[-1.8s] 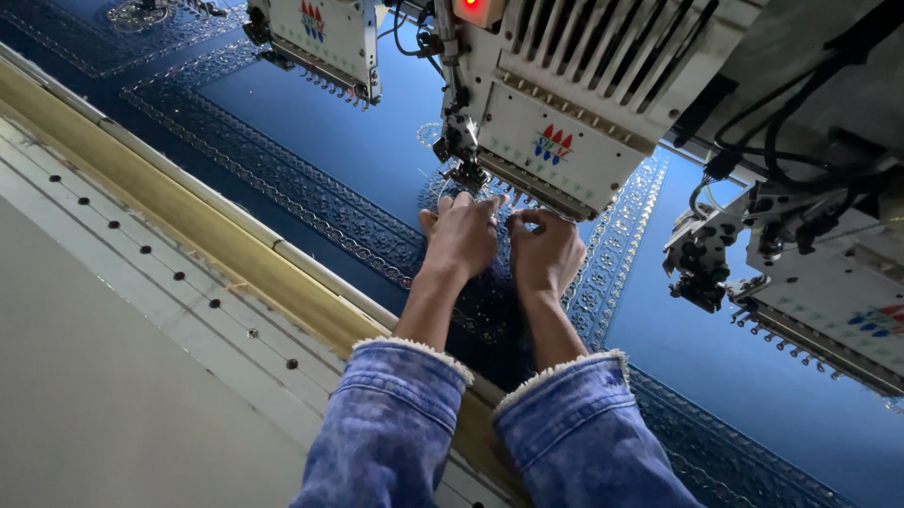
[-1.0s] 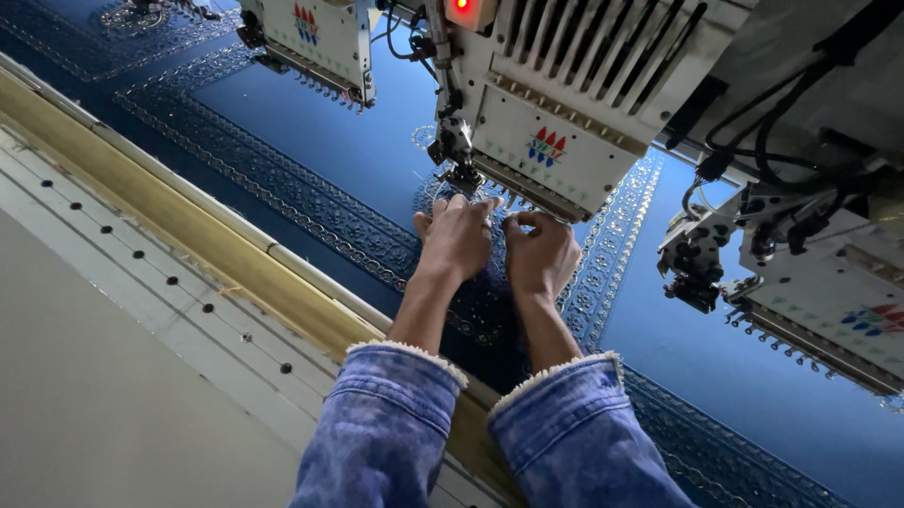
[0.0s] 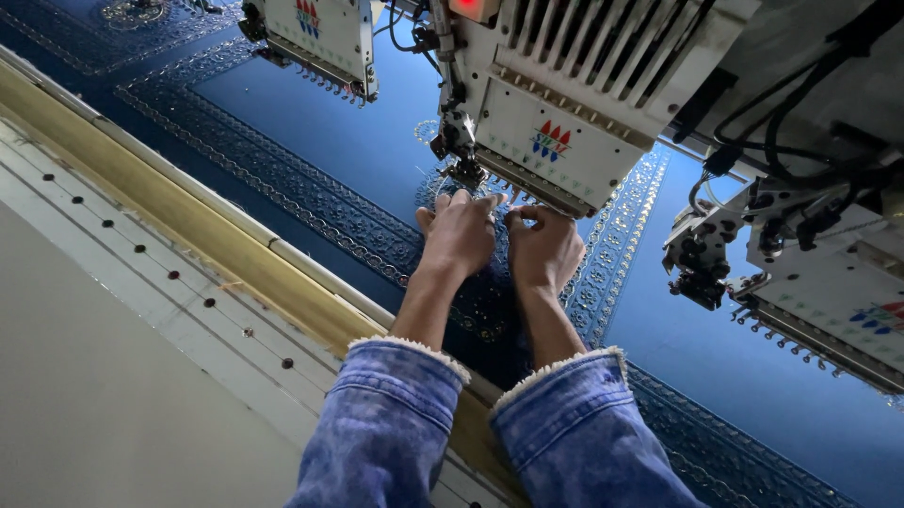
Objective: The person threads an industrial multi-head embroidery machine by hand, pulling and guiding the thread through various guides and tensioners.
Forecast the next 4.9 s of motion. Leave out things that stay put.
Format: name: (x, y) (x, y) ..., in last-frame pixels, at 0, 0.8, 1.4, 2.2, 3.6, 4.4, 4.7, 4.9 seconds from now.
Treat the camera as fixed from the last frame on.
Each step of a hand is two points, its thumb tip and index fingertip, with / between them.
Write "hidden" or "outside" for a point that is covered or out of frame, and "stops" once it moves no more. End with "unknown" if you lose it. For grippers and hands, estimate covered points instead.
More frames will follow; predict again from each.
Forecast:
left hand: (487, 224)/(499, 203) (487, 224)/(498, 201) (489, 225)/(498, 203) (488, 223)/(500, 204) (468, 227)/(477, 215) outside unknown
right hand: (518, 216)/(517, 212) (517, 217)/(518, 212) (518, 217)/(517, 213) (517, 218)/(517, 213) (493, 236)/(496, 222) outside outside unknown

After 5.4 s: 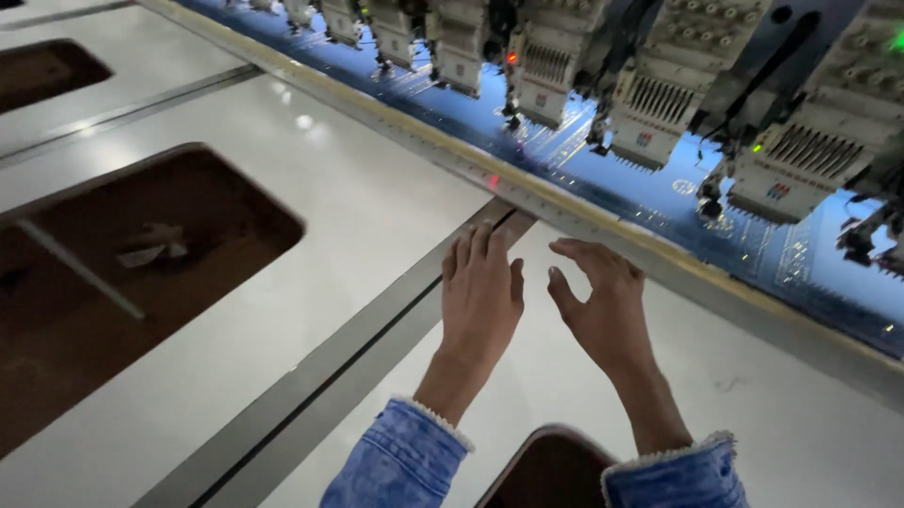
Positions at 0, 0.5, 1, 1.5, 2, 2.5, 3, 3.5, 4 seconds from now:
left hand: (515, 263)/(507, 238) (489, 254)/(479, 231) (449, 264)/(449, 242) (466, 252)/(471, 227) (504, 266)/(512, 247) (525, 256)/(541, 230) (569, 262)/(582, 252) (637, 228)/(644, 231) (693, 231)/(696, 237)
right hand: (553, 269)/(550, 245) (546, 279)/(535, 252) (506, 289)/(509, 268) (528, 286)/(538, 274) (533, 320)/(537, 303) (556, 330)/(567, 318) (594, 279)/(596, 283) (668, 243)/(687, 245) (672, 266)/(671, 267)

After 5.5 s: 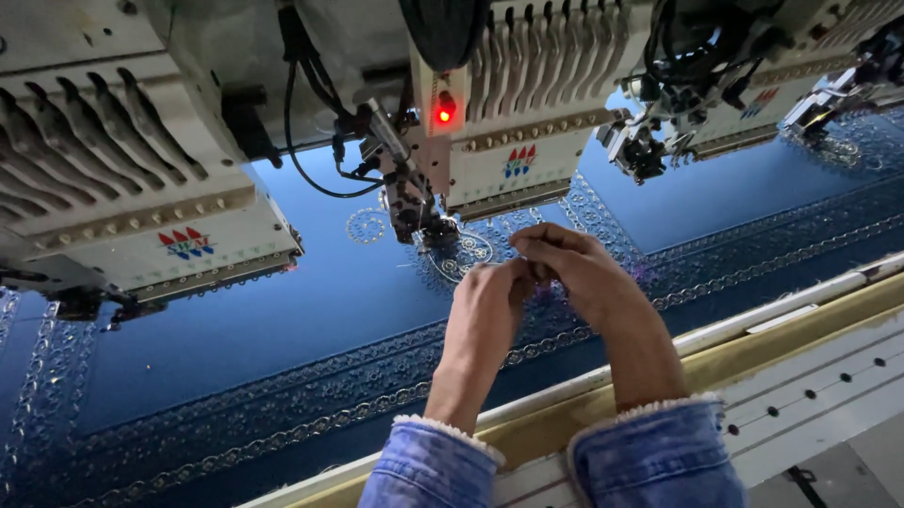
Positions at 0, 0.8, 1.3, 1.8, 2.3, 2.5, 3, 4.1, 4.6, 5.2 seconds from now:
thin embroidery thread: (520, 254) (508, 279) (511, 253) (502, 258) (500, 256) (501, 256) (504, 260) (485, 236) stops
left hand: (521, 283)/(537, 284) (500, 287)/(521, 284) (500, 248)/(505, 240) (491, 231)/(505, 284) (475, 229)/(495, 271) (496, 245)/(504, 282) (487, 262)/(500, 261) (462, 235)/(471, 268) stops
right hand: (519, 245)/(510, 242) (505, 302)/(493, 292) (522, 254)/(512, 252) (516, 259)/(504, 256) (522, 259)/(511, 256) (518, 261)/(506, 258) (519, 263)/(511, 257) (499, 239)/(507, 231) stops

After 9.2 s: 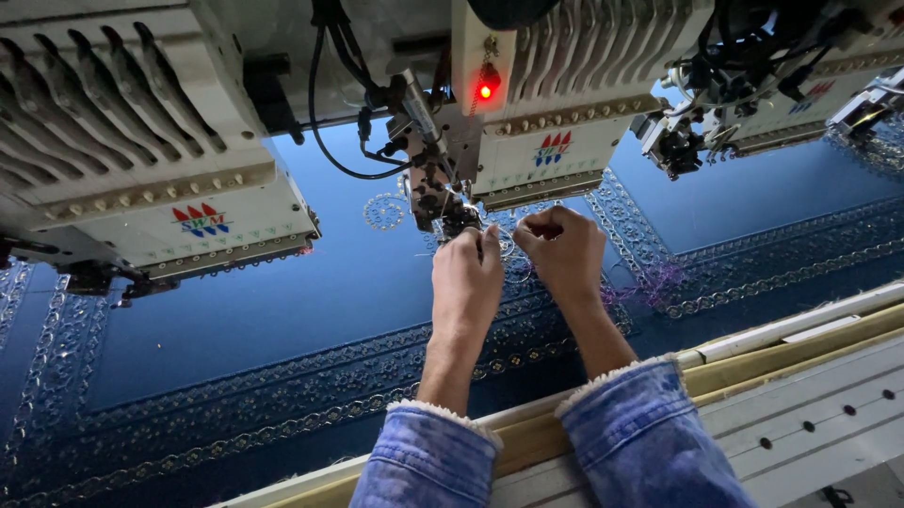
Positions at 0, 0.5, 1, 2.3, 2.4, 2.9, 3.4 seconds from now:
thin embroidery thread: (506, 230) (507, 228) (507, 228) (520, 218) (520, 217) (514, 218) (506, 215)
left hand: (493, 225)/(499, 263) (495, 226)/(499, 264) (495, 227)/(502, 263) (520, 256)/(513, 225) (519, 255)/(512, 224) (519, 256)/(509, 227) (504, 246)/(497, 222)

